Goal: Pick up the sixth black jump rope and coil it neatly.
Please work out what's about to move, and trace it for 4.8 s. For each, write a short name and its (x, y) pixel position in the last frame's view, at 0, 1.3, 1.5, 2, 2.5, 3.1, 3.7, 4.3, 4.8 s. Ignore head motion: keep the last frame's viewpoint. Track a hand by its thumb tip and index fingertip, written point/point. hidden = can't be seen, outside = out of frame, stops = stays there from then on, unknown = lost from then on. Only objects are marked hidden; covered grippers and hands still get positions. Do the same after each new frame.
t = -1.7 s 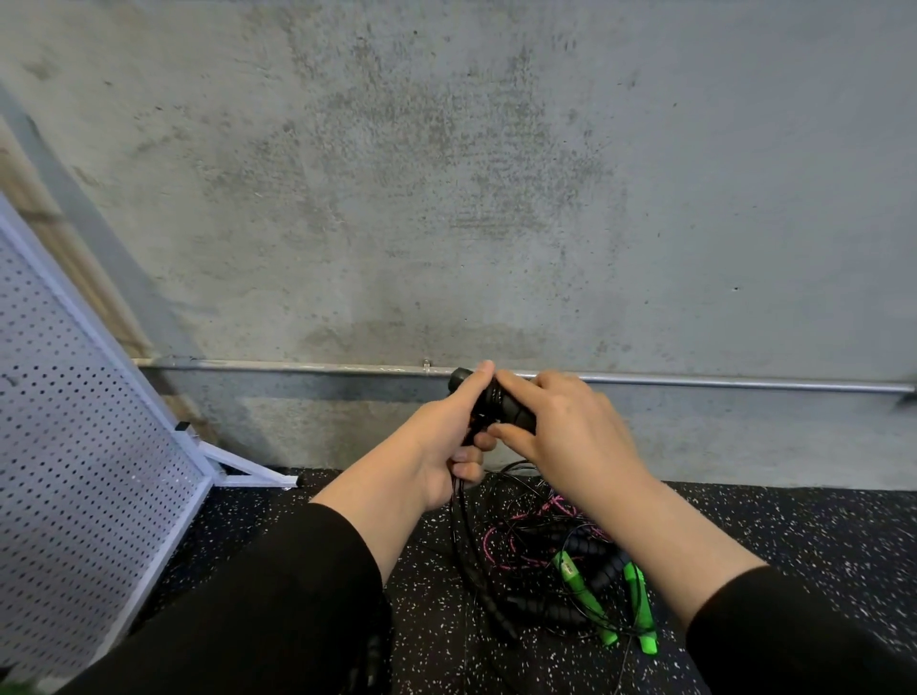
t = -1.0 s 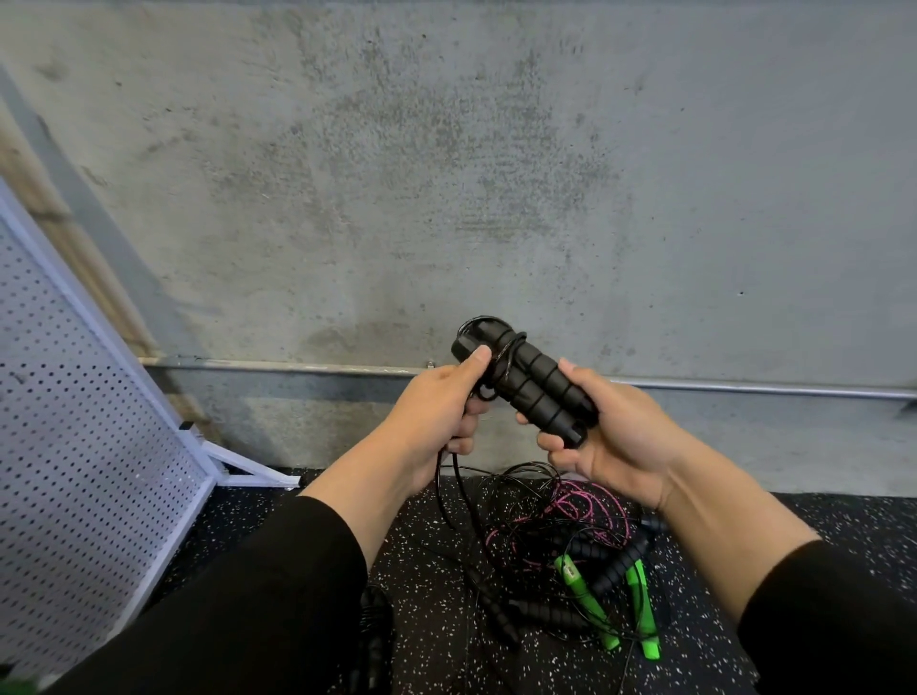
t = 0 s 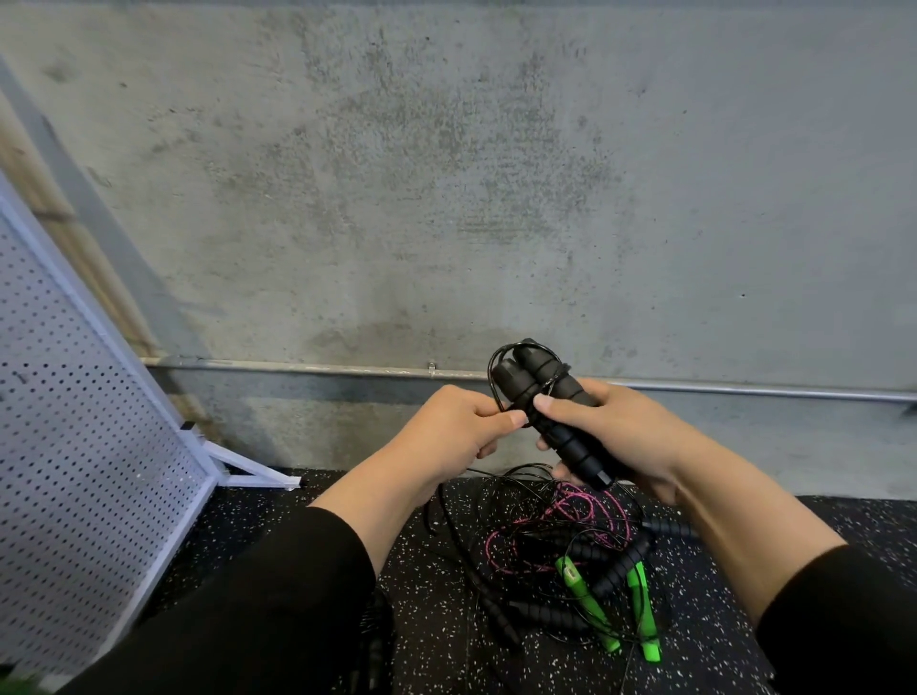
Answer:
black jump rope with foam handles: (549, 401) (527, 395) (527, 378) (525, 352) (521, 368) (524, 378) (546, 346) (518, 370) (534, 372)
left hand: (520, 412)/(499, 441) (486, 354)/(488, 391) (484, 347)/(497, 391) (486, 362)/(505, 398) (512, 375)/(514, 397) (505, 369)/(500, 403) (508, 385)/(516, 409) (503, 360)/(508, 393) (515, 367)/(520, 406)
right hand: (533, 399)/(531, 403) (558, 387)/(506, 413) (556, 372)/(515, 390) (557, 357)/(530, 352) (532, 401)/(531, 348) (553, 366)/(501, 405) (572, 354)/(571, 355) (520, 390)/(541, 353) (547, 377)/(527, 392)

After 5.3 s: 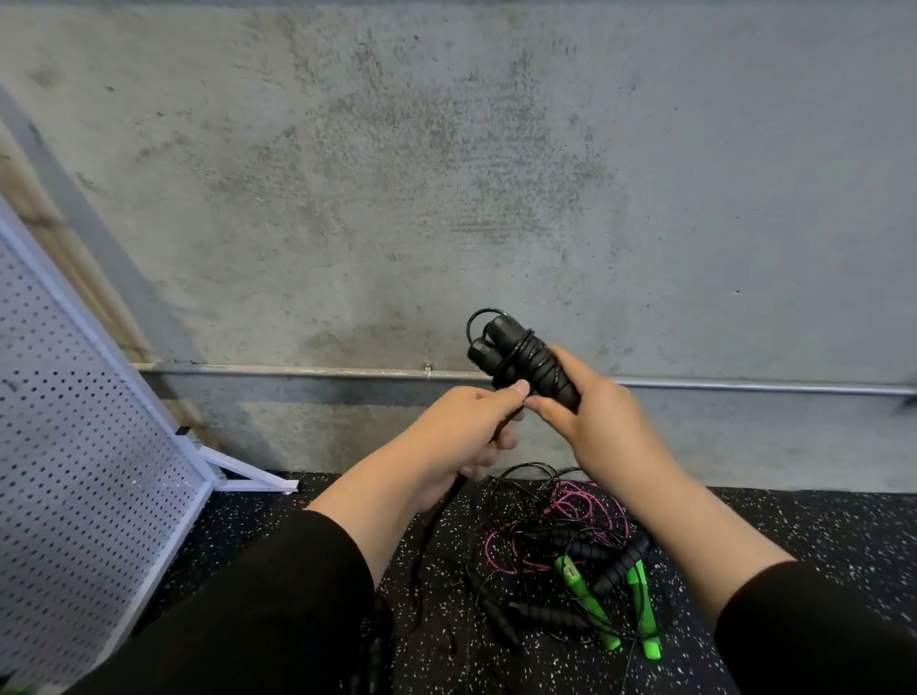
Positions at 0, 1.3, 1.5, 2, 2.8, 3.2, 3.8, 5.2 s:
black jump rope with foam handles: (527, 363) (516, 376) (513, 369) (508, 382) (519, 371) (512, 365) (504, 378) (520, 390)
left hand: (524, 382)/(526, 417) (504, 378)/(503, 411) (507, 380)/(513, 413) (507, 362)/(508, 411) (510, 371)/(508, 412) (502, 354)/(517, 411) (503, 359)/(501, 396) (494, 381)/(500, 404)
right hand: (527, 400)/(530, 350) (543, 366)/(507, 393) (547, 363)/(528, 379) (501, 416)/(525, 371) (532, 376)/(538, 361) (523, 394)/(527, 354) (519, 389)/(531, 356) (531, 371)/(538, 374)

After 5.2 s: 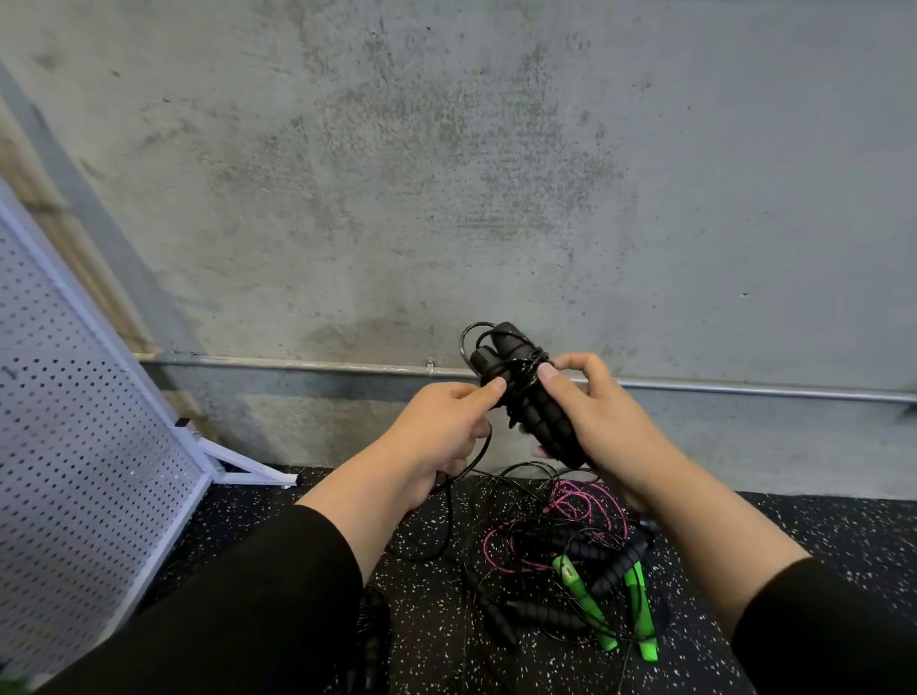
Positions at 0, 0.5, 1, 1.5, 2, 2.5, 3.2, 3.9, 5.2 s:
black jump rope with foam handles: (526, 388) (579, 365) (518, 408) (549, 409) (558, 372) (508, 401) (544, 374) (539, 376) (522, 381)
left hand: (500, 378)/(505, 402) (515, 390)/(515, 425) (511, 387)/(494, 406) (519, 389)/(517, 416) (531, 374)/(529, 416) (499, 370)/(483, 395) (512, 415)/(506, 437) (516, 405)/(527, 409) (493, 369)/(493, 391)
right hand: (538, 369)/(545, 372) (555, 378)/(598, 329) (520, 396)/(518, 367) (547, 387)/(536, 406) (547, 407)/(571, 353) (512, 396)/(522, 347) (529, 400)/(557, 372) (531, 418)/(561, 361) (573, 357)/(526, 374)

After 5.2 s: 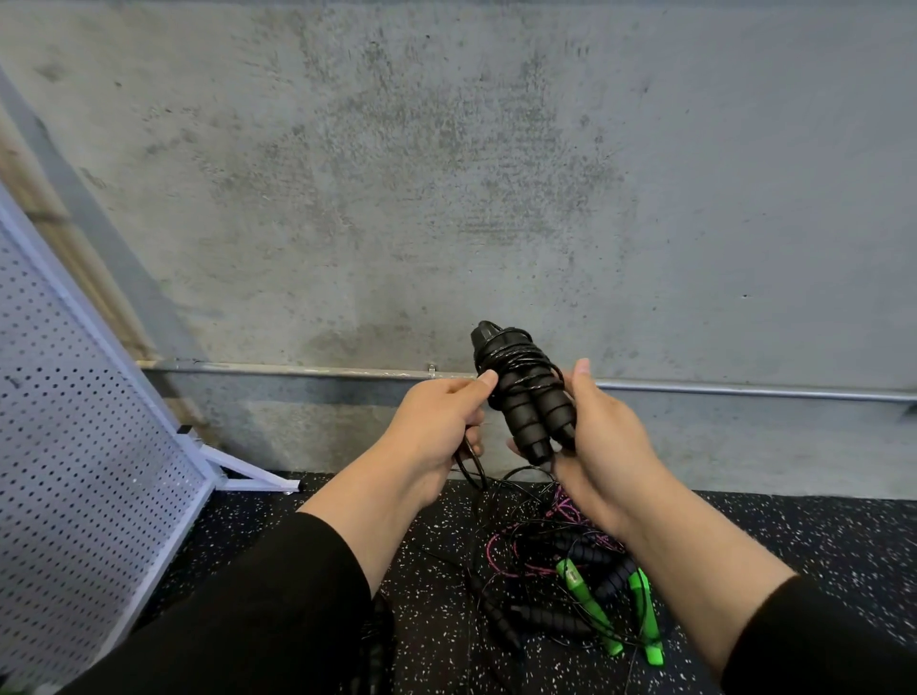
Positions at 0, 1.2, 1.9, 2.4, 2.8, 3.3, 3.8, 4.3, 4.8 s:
black jump rope with foam handles: (524, 385) (555, 378) (553, 380) (545, 386) (538, 392) (536, 401) (538, 400) (535, 402) (506, 402)
left hand: (495, 373)/(496, 396) (495, 354)/(476, 402) (509, 350)/(521, 340) (518, 372)/(519, 378) (512, 378)/(512, 363) (512, 380)/(502, 380) (511, 379)/(508, 363) (486, 364)/(503, 363) (452, 325)/(461, 333)
right hand: (575, 361)/(528, 378) (537, 381)/(546, 365) (536, 377)/(540, 370) (520, 392)/(534, 370) (518, 402)/(529, 370) (519, 407)/(523, 384) (523, 407)/(525, 390) (522, 410)/(518, 393) (494, 418)/(492, 383)

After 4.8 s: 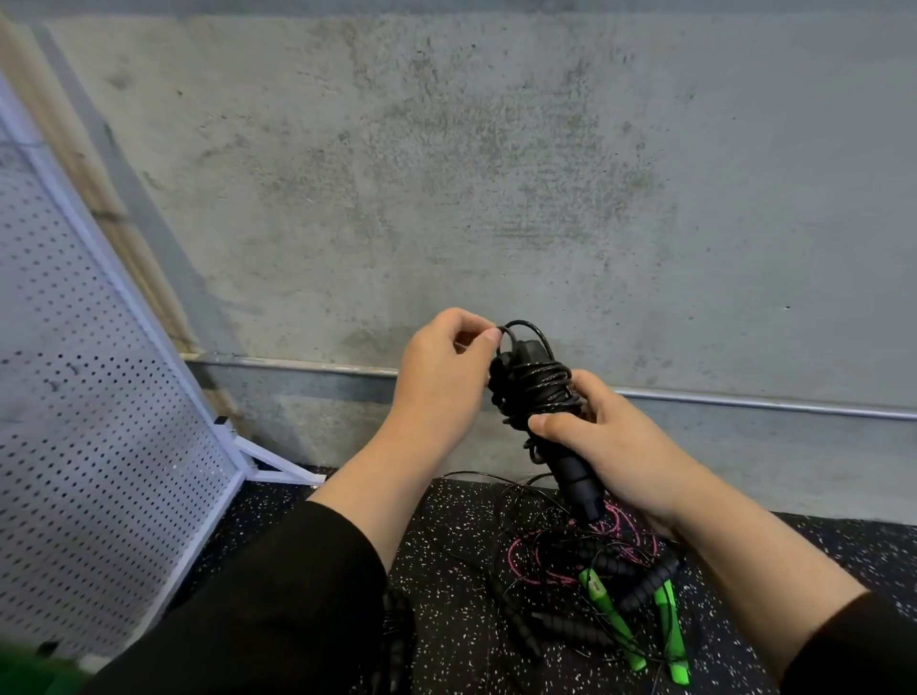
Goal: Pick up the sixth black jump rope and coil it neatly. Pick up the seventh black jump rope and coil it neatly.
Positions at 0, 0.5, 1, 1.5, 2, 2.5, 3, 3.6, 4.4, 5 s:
black jump rope with foam handles: (543, 406) (469, 434) (310, 495) (412, 589) (433, 605) (440, 642) stops
black jump rope with foam handles: (575, 629) (575, 629) (575, 629) (575, 629) (575, 629) (575, 629) (577, 616) (565, 618) (537, 540) (707, 676)
left hand: (492, 328)/(501, 336) (420, 380)/(445, 424) (325, 451)/(338, 463) (394, 590)/(407, 589) (422, 610)/(421, 606) (472, 569)/(477, 568) (481, 574)/(489, 577) (461, 545)/(471, 546) (490, 506)/(474, 454) (513, 369)/(542, 380)
right hand: (533, 421)/(529, 387) (483, 406)/(477, 398) (344, 479)/(351, 478) (430, 593)/(440, 590) (425, 627)/(439, 628) (517, 604)/(521, 596) (509, 631)/(521, 628) (515, 633)/(502, 620) (533, 466)/(521, 463) (657, 436)/(646, 426)

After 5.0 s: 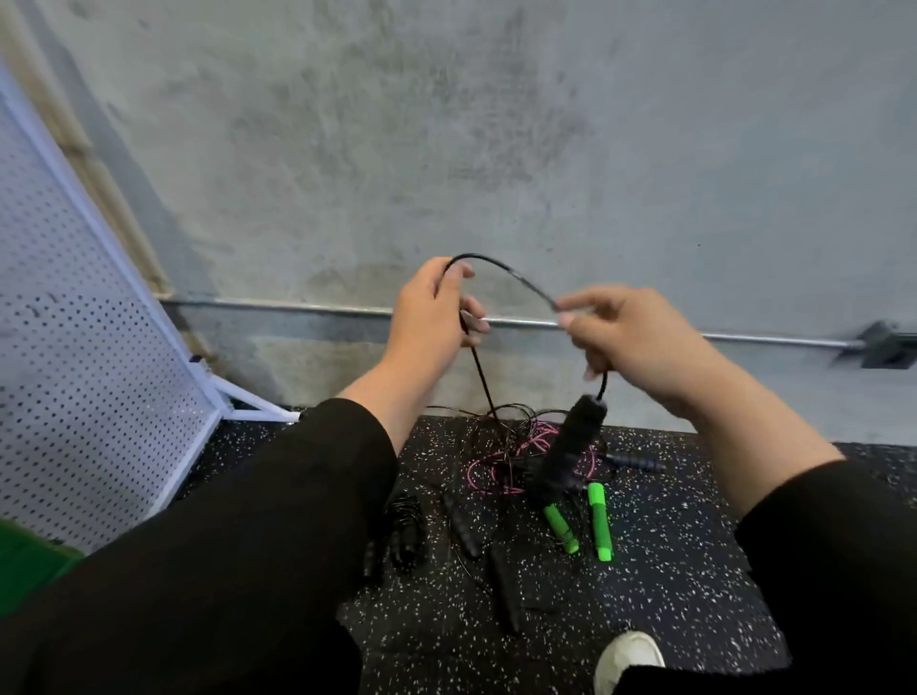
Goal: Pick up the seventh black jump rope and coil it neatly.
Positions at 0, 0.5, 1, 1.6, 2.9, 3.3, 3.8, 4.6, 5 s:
black jump rope with foam handles: (566, 444) (539, 435) (534, 470) (539, 401) (565, 399) (540, 376) (556, 373) (524, 372) (531, 399)
left hand: (454, 273)/(476, 282) (477, 234)/(496, 239) (502, 263)/(513, 264) (434, 322)/(401, 341) (445, 245)/(468, 256) (497, 366)/(497, 357) (491, 320)/(480, 344) (490, 364)/(491, 375) (443, 275)/(461, 292)
right hand: (560, 319)/(554, 314) (499, 381)/(499, 384) (471, 392)/(485, 397) (488, 299)/(487, 313) (511, 324)/(498, 321) (499, 295)/(500, 287) (509, 273)/(519, 269) (487, 268)/(478, 287) (472, 313)/(475, 331)

